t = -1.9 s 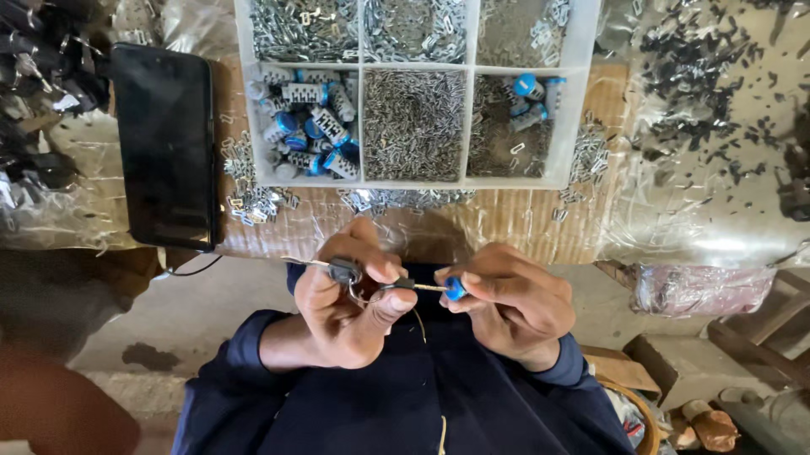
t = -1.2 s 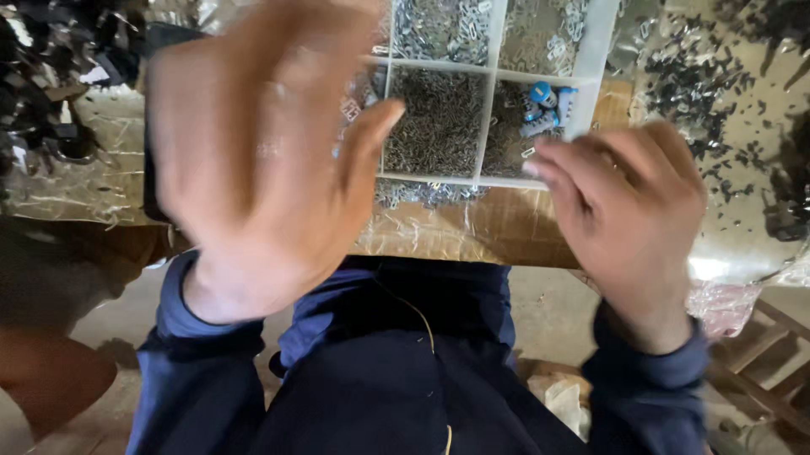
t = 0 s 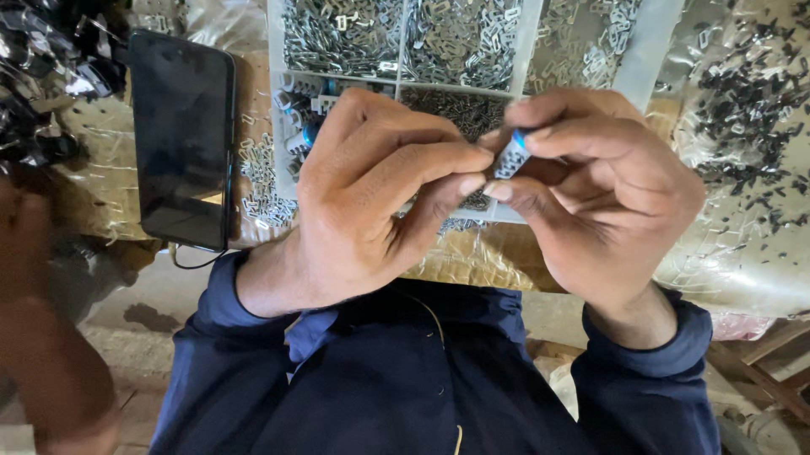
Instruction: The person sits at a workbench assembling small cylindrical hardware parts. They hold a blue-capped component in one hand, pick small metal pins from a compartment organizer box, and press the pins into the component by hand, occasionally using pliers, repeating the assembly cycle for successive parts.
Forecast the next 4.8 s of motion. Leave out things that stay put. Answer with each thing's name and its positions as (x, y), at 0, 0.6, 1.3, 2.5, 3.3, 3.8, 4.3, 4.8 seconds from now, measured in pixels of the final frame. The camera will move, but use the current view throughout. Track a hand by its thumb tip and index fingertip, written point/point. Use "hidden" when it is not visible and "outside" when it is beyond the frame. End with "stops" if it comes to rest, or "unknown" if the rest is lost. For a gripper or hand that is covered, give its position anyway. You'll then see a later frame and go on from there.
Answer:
blue-capped lock cylinder: (511, 155) (512, 172) (508, 176) (515, 158) (511, 164) (505, 157) (496, 167) (498, 182)
left hand: (474, 174)/(477, 157) (484, 191)/(465, 166) (491, 184)/(461, 183) (487, 170)/(481, 152) (485, 177)/(477, 162) (479, 187)/(470, 159) (480, 181)/(472, 163) (511, 201)/(489, 161)
right hand: (511, 168)/(537, 127) (506, 189)/(532, 151) (504, 191)/(530, 167) (514, 177)/(542, 126) (506, 179)/(533, 136) (506, 180)/(530, 139) (495, 179)/(515, 153) (484, 176)/(511, 150)

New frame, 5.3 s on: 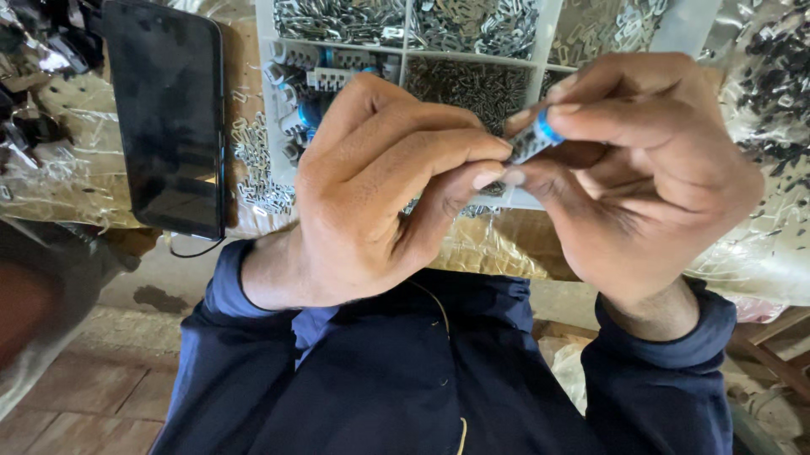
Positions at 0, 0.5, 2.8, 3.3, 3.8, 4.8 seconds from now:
blue-capped lock cylinder: (534, 136) (524, 151) (575, 301) (787, 333) (692, 297) (487, 307)
right hand: (533, 144)/(565, 104) (534, 155)/(566, 124) (560, 316)/(595, 301) (728, 321)/outside (666, 304)/(731, 289) (473, 325)/(499, 288)

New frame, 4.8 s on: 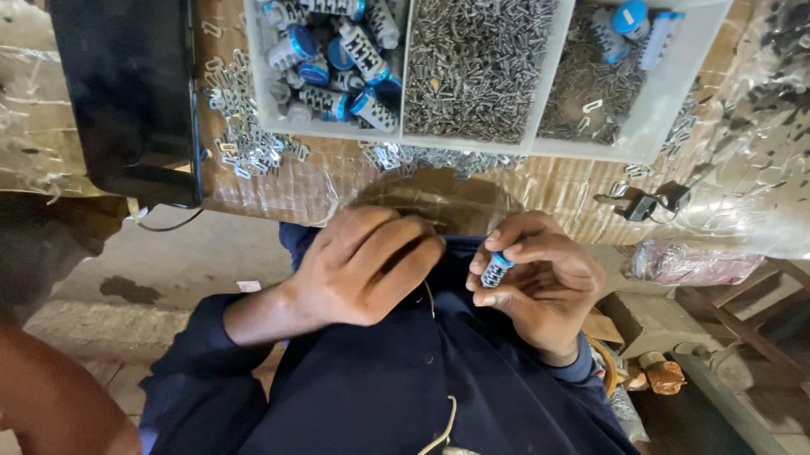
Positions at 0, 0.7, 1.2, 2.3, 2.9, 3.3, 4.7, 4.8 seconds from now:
blue-capped lock cylinder: (496, 268) (495, 266) (484, 291) (570, 291) (507, 268) (504, 270) (488, 260) (488, 253)
left hand: (416, 256)/(435, 236) (471, 248)/(477, 247) (495, 314)/(476, 286) (467, 260)/(485, 244) (520, 295)/(539, 280) (509, 283)/(525, 273) (470, 276)/(473, 276) (464, 269)/(470, 269)
right hand: (480, 289)/(509, 248) (481, 288)/(505, 250) (493, 316)/(498, 291) (560, 311)/(586, 276) (498, 303)/(518, 260) (496, 305)/(513, 261) (477, 286)/(503, 243) (472, 284)/(496, 240)

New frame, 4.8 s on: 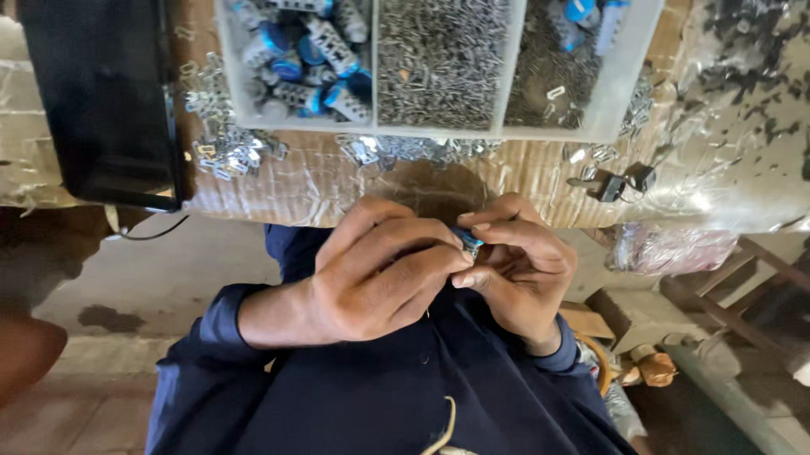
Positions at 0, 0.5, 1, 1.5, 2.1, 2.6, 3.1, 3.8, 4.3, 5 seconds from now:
blue-capped lock cylinder: (470, 243) (411, 257) (409, 267) (432, 266) (444, 251) (460, 243) (556, 278) (521, 271) (473, 260) (485, 264)
left hand: (446, 257)/(451, 254) (382, 277)/(381, 270) (384, 289)/(380, 271) (332, 214)/(308, 172) (352, 242)/(360, 228) (442, 278)/(452, 260) (532, 199)/(575, 159) (444, 243)/(459, 229) (456, 276)/(466, 270) (428, 227)/(438, 187)
right hand: (456, 274)/(476, 230) (410, 285)/(418, 245) (409, 298)/(417, 261) (429, 286)/(440, 247) (440, 274)/(455, 229) (449, 282)/(463, 241) (552, 300)/(573, 268) (508, 288)/(537, 257) (472, 285)/(485, 245) (483, 288)/(493, 250)

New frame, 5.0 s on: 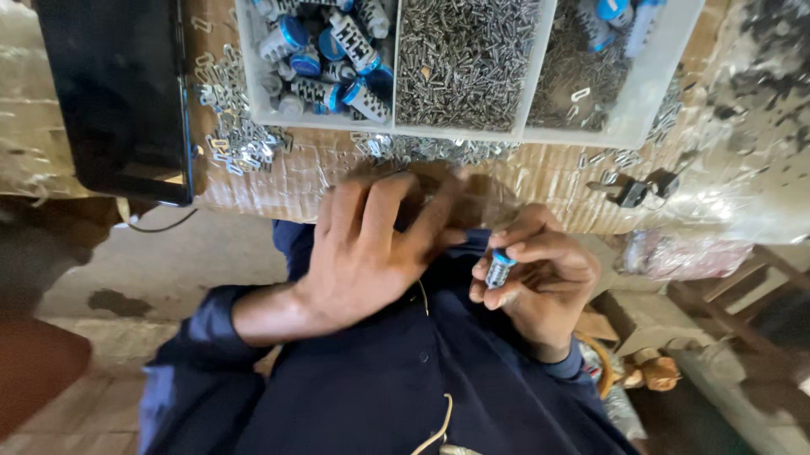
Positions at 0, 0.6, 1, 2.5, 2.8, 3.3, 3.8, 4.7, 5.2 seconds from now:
blue-capped lock cylinder: (499, 269) (475, 263) (461, 280) (447, 296) hidden hidden hidden hidden hidden
black-headed keys on a ring: (645, 188) (645, 188) (645, 188) (443, 321) hidden hidden hidden hidden hidden
blue-capped lock cylinder: (643, 25) (643, 25) (643, 25) (643, 25) (643, 25) (630, 15) outside (540, 53) (534, 68)
left hand: (443, 230)/(454, 189) (400, 262)/(404, 255) (450, 308)/(459, 285) (431, 324)/(444, 316) (436, 134)/(438, 78) (464, 71)/(464, 46) (480, 54)/(474, 37) (469, 71)/(483, 33) (504, 75)/(515, 44)
right hand: (496, 294)/(508, 255) (472, 284)/(491, 242) (465, 309)/(469, 271) (459, 310)/(458, 275) (575, 100)/(603, 77) (603, 43)/(599, 21) outside (526, 72)/(561, 6) (531, 82)/(567, 21)

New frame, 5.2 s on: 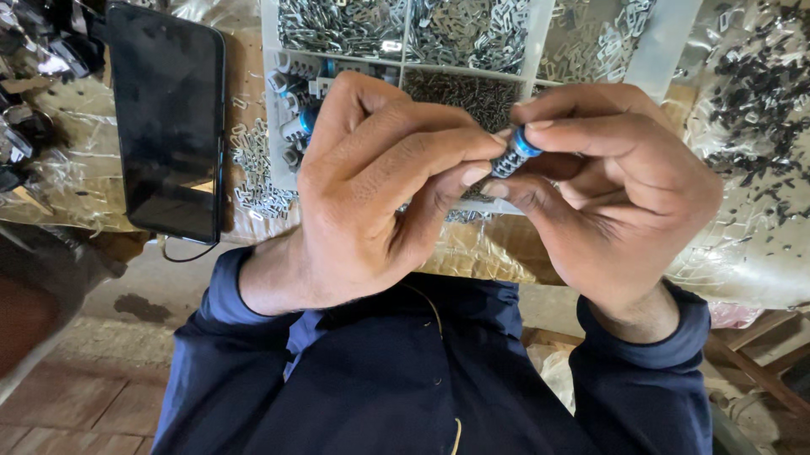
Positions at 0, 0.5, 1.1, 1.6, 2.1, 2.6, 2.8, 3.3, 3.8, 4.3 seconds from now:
blue-capped lock cylinder: (514, 154) (512, 165) (512, 161) (533, 134) (516, 155) (508, 153) (542, 125) (514, 160) (507, 154) (514, 155)
left hand: (484, 164)/(489, 145) (481, 176)/(471, 163) (480, 176)/(470, 164) (469, 150)/(485, 128) (485, 165)/(472, 146) (502, 158)/(470, 141) (483, 150)/(468, 131) (492, 176)/(491, 150) (495, 159)/(478, 138) (493, 164)/(485, 145)
right hand: (513, 163)/(541, 120) (504, 180)/(534, 144) (505, 176)/(533, 142) (522, 147)/(556, 111) (521, 157)/(545, 127) (511, 164)/(535, 141) (525, 142)/(565, 109) (502, 170)/(532, 140) (509, 160)/(526, 138) (511, 160)/(538, 129)

